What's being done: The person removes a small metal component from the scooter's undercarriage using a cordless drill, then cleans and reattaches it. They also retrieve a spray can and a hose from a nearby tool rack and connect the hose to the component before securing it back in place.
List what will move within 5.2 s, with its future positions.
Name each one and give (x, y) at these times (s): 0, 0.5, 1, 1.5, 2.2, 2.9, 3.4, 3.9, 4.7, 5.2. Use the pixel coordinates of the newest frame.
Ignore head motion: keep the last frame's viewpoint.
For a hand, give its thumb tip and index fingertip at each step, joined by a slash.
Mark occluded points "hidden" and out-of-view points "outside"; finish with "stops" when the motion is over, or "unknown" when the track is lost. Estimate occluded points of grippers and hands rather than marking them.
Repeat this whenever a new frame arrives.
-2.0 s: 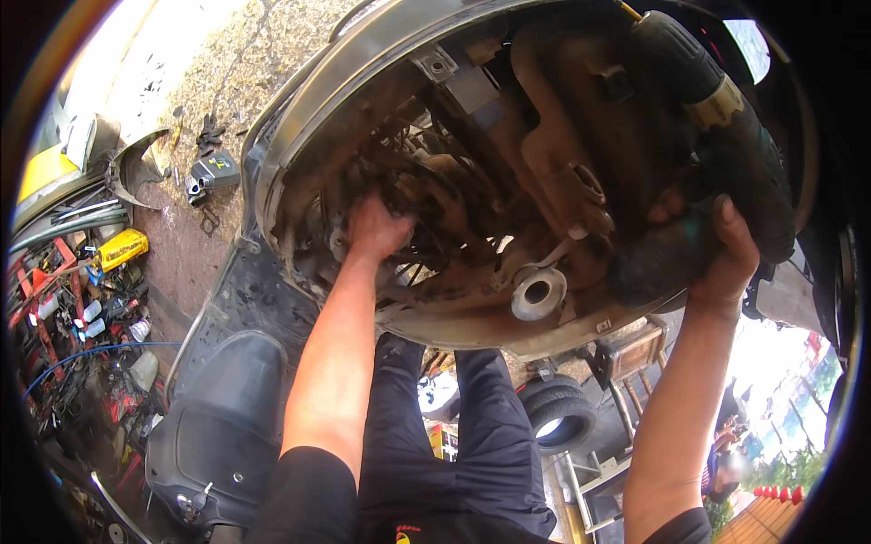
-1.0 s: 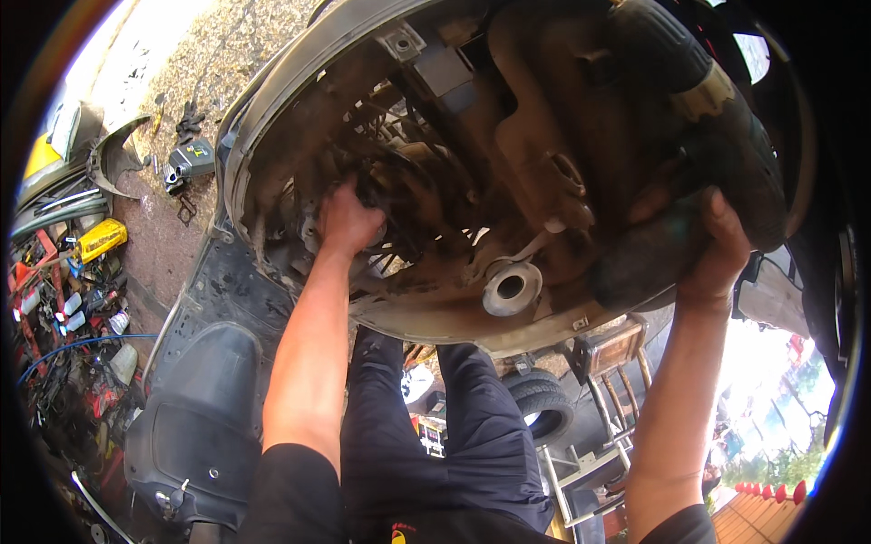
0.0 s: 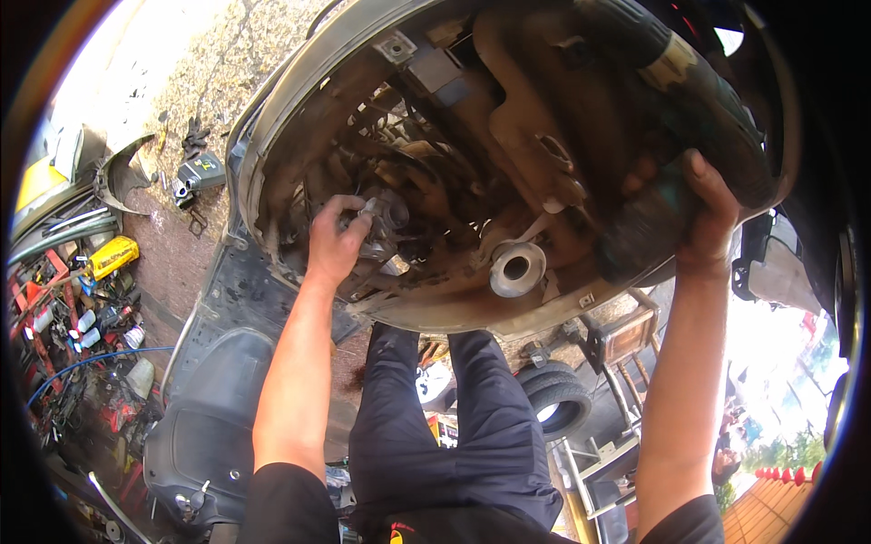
teal cordless drill: (701, 112) (690, 116) (693, 110) (697, 111) (700, 112) (482, 314) (434, 313) (409, 349) (420, 330) (457, 335)
small metal carburetor: (380, 224) (380, 224) (347, 269) (335, 266) (337, 252) (356, 257) stops
left hand: (368, 219)/(360, 201) (384, 231)/(370, 185) (350, 297)/(334, 241) (315, 299)/(329, 264) (356, 269)/(311, 232) (380, 279)/(319, 238) (385, 276)/(321, 237) (382, 275)/(325, 237) (388, 279)/(329, 237) (388, 283)/(327, 240)
right hand: (695, 154)/(643, 128) (678, 148)/(634, 123) (684, 149)/(643, 123) (695, 152)/(647, 120) (694, 152)/(652, 124) (477, 375)/(473, 322) (432, 363)/(430, 316) (419, 372)/(413, 335) (431, 360)/(417, 328) (455, 389)/(454, 350)

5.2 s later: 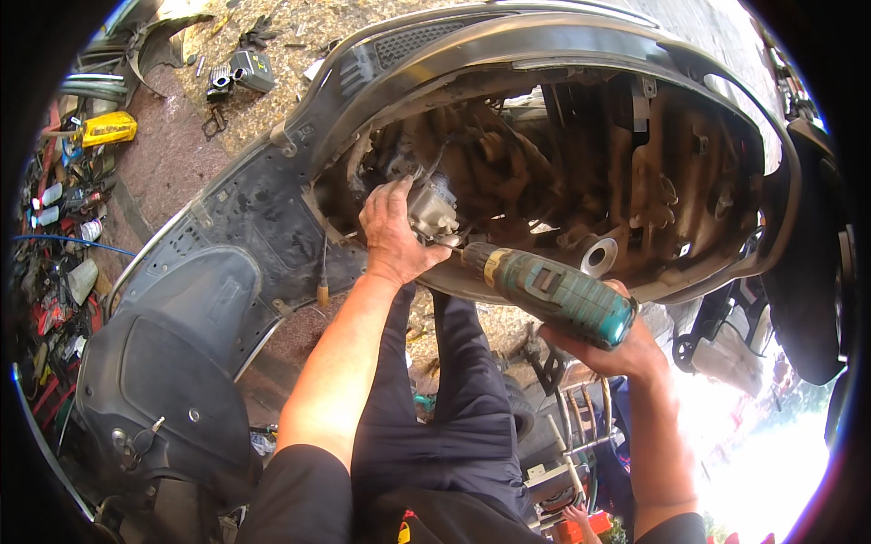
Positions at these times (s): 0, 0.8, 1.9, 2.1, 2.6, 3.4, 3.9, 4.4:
teal cordless drill: (555, 292) (544, 291) (531, 314) (541, 314) (562, 270) (537, 285) (521, 298) (563, 258)
left hand: (443, 242)/(409, 177) (431, 240)/(418, 185) stops
right hand: (540, 341)/(545, 306) (539, 327)/(537, 292) (525, 342)/(526, 316) (527, 349)/(532, 321) (540, 308)/(549, 271) (550, 312)/(554, 282) (548, 316)/(544, 285) (542, 298)/(547, 256)

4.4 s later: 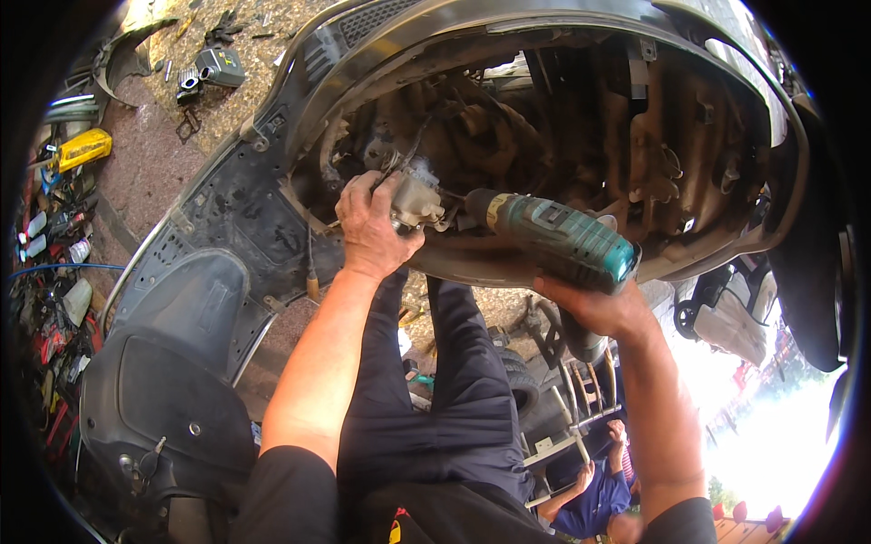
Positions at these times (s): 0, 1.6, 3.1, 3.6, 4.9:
teal cordless drill: (558, 238) (547, 206) (546, 224) (546, 267) (532, 314)
small metal carburetor: (415, 199) (415, 196) (416, 197) (410, 189) (394, 182)
left hand: (416, 228)/(398, 173) (415, 226)/(398, 169) (416, 226)/(395, 172) (410, 215)/(388, 165) (395, 217)/(368, 164)
right hand: (538, 282)/(541, 237) (527, 263)/(526, 214) (518, 278)/(525, 227) (515, 319)/(520, 281) (512, 316)/(520, 313)

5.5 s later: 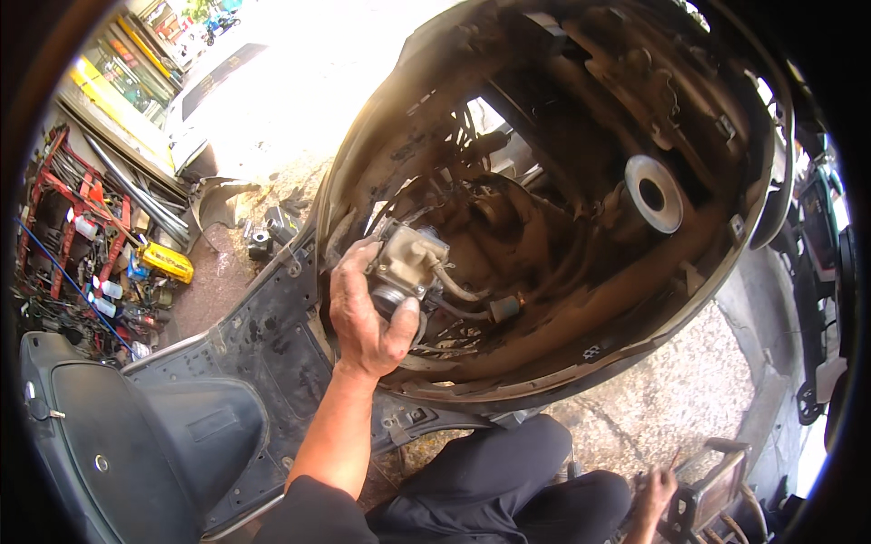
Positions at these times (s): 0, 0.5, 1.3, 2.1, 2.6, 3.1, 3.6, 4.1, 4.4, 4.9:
teal cordless drill: hidden hidden hidden hidden hidden (606, 475) (606, 475) (606, 475) (634, 402) (650, 155)
small metal carburetor: (408, 264) (429, 252) hidden (409, 254) (419, 264) (392, 253) (370, 250) (392, 260) (416, 264) (433, 261)
left hand: (411, 304)/(374, 247) (423, 289)/(389, 245) (420, 279)/(384, 243) (416, 279)/(378, 245) (431, 289)/(386, 251) (404, 290)/(361, 241) (354, 282)/(332, 237) (363, 285)/(356, 248) (392, 291)/(379, 255) (418, 283)/(399, 253)
right hand: (642, 470)/(642, 474) (421, 296)/(437, 294) (418, 283)/(426, 268) (419, 283)/(432, 278) (433, 288)/(442, 284) (696, 443)/(699, 441) (539, 495)/(540, 498) (576, 506)/(575, 505) (712, 496)/(722, 488) (663, 274)/(729, 183)

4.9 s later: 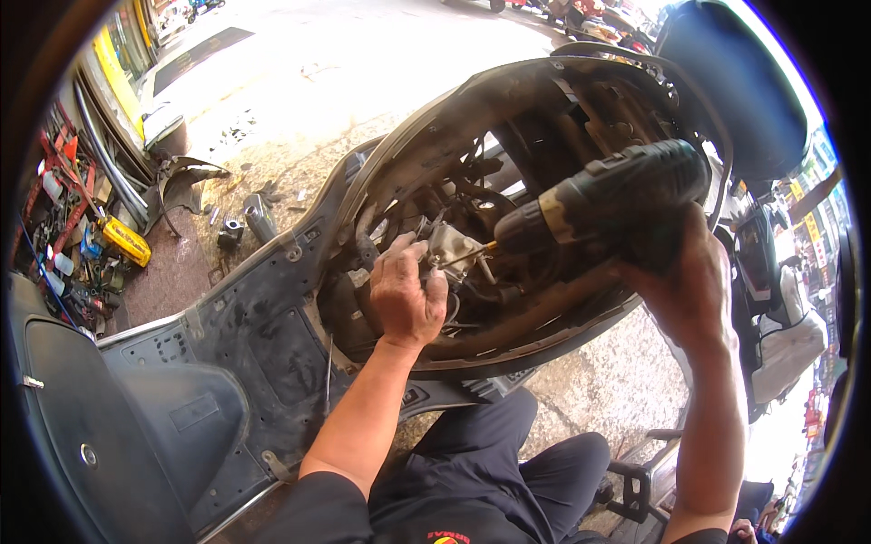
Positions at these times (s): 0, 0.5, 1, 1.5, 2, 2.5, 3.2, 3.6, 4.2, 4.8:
teal cordless drill: (619, 193) (599, 185) (597, 184) (580, 167) (579, 163) (589, 169) (603, 198) (602, 197) (588, 193) (585, 194)
right hand: (630, 264)/(673, 214) (606, 243)/(645, 194) (601, 243)/(644, 194) (607, 221)/(632, 171) (606, 219)/(629, 162) (601, 228)/(644, 176) (618, 262)/(655, 205) (619, 262)/(653, 203) (620, 258)/(651, 211) (611, 268)/(653, 219)

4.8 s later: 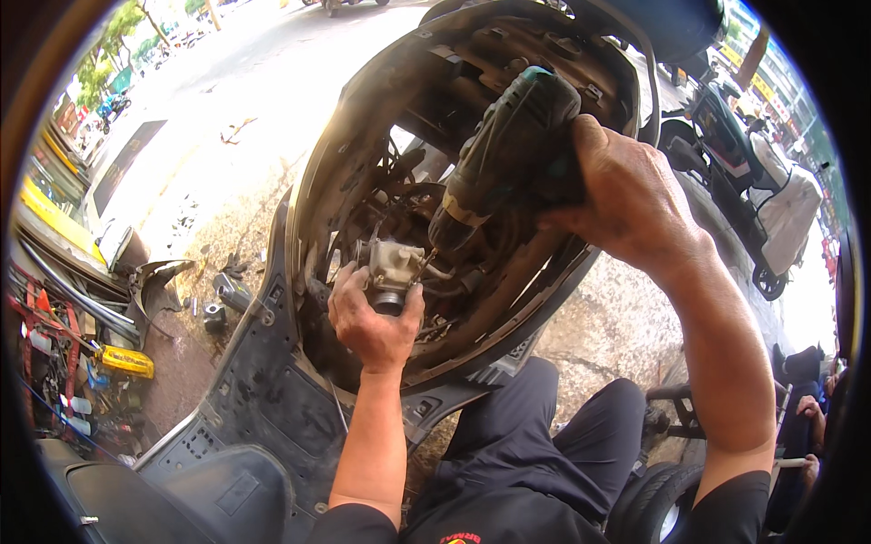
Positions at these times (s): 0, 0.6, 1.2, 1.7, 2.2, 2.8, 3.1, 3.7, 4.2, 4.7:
teal cordless drill: (510, 147) (512, 121) (522, 133) (513, 133) (512, 133) (508, 137) (513, 142) (536, 162) (596, 176) (623, 430)
small metal carburetor: (393, 269) (389, 278) (384, 284) (384, 283) (384, 283) (384, 279) (384, 279) (384, 276) (381, 274) (364, 270)
left hand: (414, 287)/(365, 269) (408, 300)/(362, 281) (401, 309)/(357, 281) unknown
right hand: (557, 215)/(580, 144) (571, 156)/(582, 135) (554, 188)/(575, 141) (545, 183)/(566, 140) (545, 181)/(564, 140) (554, 177)/(552, 162) (555, 180)/(567, 157) (580, 205)/(582, 187) (604, 244)/(639, 203) (609, 441)/(611, 446)

